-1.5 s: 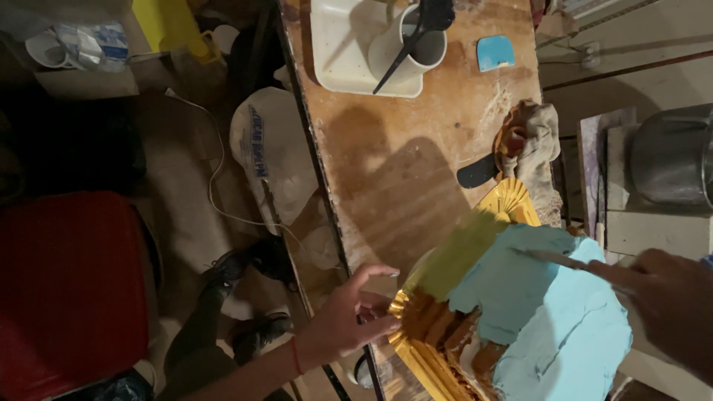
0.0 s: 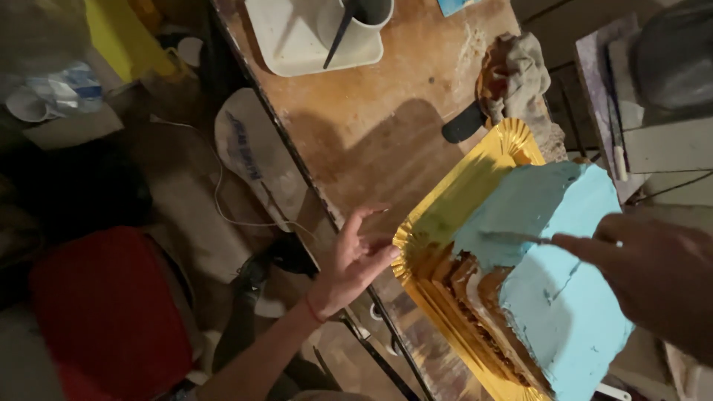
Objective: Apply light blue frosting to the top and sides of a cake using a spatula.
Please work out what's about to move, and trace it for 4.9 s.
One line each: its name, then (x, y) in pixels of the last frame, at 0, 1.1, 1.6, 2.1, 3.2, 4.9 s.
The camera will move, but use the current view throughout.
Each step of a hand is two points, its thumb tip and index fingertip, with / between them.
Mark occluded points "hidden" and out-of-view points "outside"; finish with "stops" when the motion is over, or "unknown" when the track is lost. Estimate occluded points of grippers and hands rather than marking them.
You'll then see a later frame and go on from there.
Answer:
metal icing spatula: (533, 239) (518, 251) hidden hidden outside hidden
blue frosted layer cake on a gold tray: (529, 273) (527, 272) (548, 297) (540, 303) (486, 275) (520, 308)
left hand: (396, 252)/(389, 210) (396, 251)/(389, 207) (417, 244)/(410, 197) (420, 229)/(421, 192) (402, 222)/(406, 187) (418, 223)/(423, 197)
right hand: (615, 269)/(564, 240) (584, 278)/(531, 257) unknown

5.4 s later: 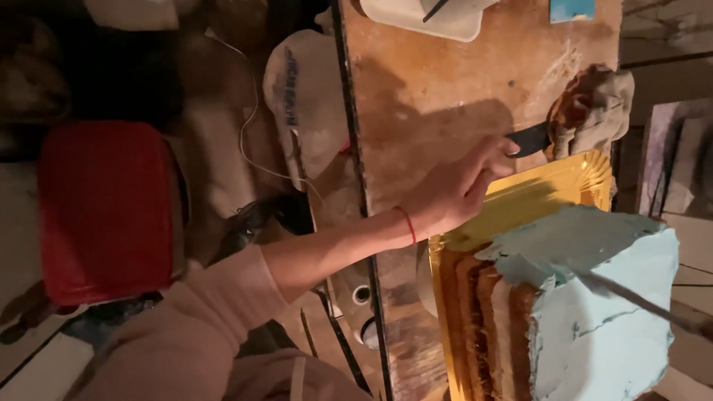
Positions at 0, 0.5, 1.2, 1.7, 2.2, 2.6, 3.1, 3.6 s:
metal icing spatula: hidden hidden (589, 272) (584, 279) (579, 284) (547, 288) (537, 305) (591, 265)
left hand: (487, 178)/(505, 149) (470, 211)/(472, 180) (448, 230)/(454, 201) (443, 232)/(454, 203) (442, 232)/(454, 203) (445, 232)/(455, 202) (441, 231)/(454, 202) (448, 226)/(457, 201)

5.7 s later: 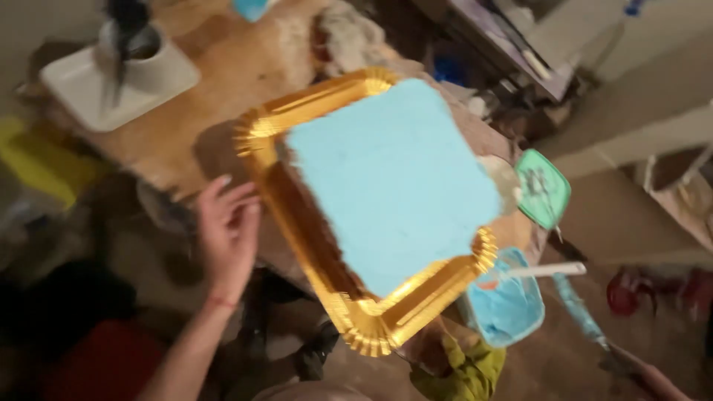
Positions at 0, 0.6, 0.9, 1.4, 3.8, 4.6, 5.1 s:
metal icing spatula: (593, 332) (563, 314) (555, 313) (533, 320) hidden (373, 131) (375, 125)
left hand: (252, 205)/(226, 179) (264, 249)/(226, 228) (292, 264)/(269, 248) (303, 265)/(278, 247) (271, 240)/(246, 211) (277, 238)/(252, 209) (277, 236)/(259, 207)
right hand: (653, 400)/(638, 371) (595, 343)/(570, 315) (574, 339)/(555, 308) (535, 332)/(530, 311) unknown

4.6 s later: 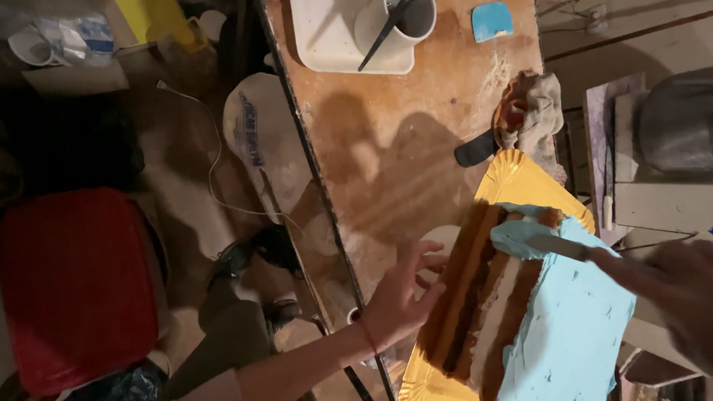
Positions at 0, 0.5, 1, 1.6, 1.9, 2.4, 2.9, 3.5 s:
metal icing spatula: (570, 250) (563, 237) (581, 227) (556, 223) (569, 248) (548, 228) (566, 233) (547, 215)
blue frosted layer cake on a gold tray: (533, 310) (536, 301) (535, 297) stops
right hand: (622, 293)/(576, 252) (629, 279)/(581, 242) (632, 277)/(600, 240) (619, 266)/(583, 236) (634, 274)/(595, 242) (601, 264)/(564, 231) (603, 262)/(578, 237) (594, 244)/(576, 226)

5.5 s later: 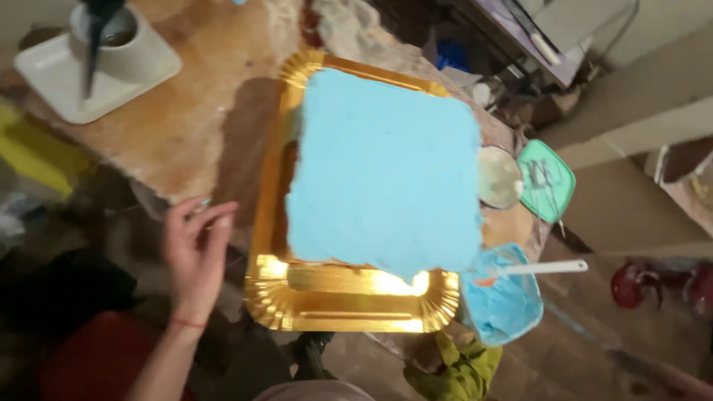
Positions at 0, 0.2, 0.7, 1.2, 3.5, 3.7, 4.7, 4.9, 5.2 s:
metal icing spatula: (590, 338) (568, 349) (531, 306) (531, 328) hidden hidden (353, 134) (380, 147) (373, 129)
blue frosted layer cake on a gold tray: (377, 184) (377, 184) (377, 184) (377, 184) (377, 184) (377, 184) (360, 174) stops
left hand: (224, 219)/(204, 201) (213, 251)/(181, 229) (366, 380)/(377, 365) outside/(450, 377) (215, 233)/(197, 200) (230, 233)/(226, 201) (246, 236)/(238, 203) stops
right hand: (669, 386)/(662, 363) (600, 383)/(600, 365) (555, 330)/(543, 313) (536, 333)/(528, 318) unknown

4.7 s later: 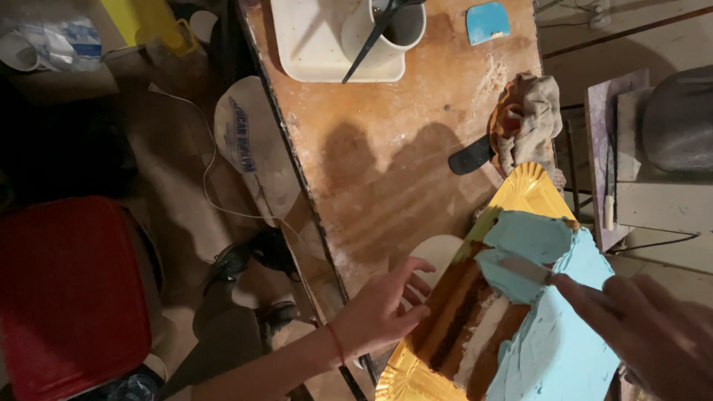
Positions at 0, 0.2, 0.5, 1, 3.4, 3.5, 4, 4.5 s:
metal icing spatula: (535, 272) (540, 293) (542, 272) (544, 257) (565, 287) (568, 283) (580, 262) (591, 242)
blue frosted layer cake on a gold tray: (518, 309) (518, 307) (517, 308) (518, 309) (525, 313) (528, 313) (529, 317) (529, 320)
left hand: (427, 314)/(429, 272) (425, 311)/(429, 271) (425, 309)/(430, 272) (427, 308)/(431, 273) (422, 312)/(423, 275) (421, 310)/(422, 275) (422, 299)/(427, 267) (421, 296)/(421, 268)
right hand: (605, 329)/(570, 287) (598, 365)/(570, 301) (605, 352)/(571, 285) (615, 299)/(567, 262) (625, 369)/(598, 295) unknown

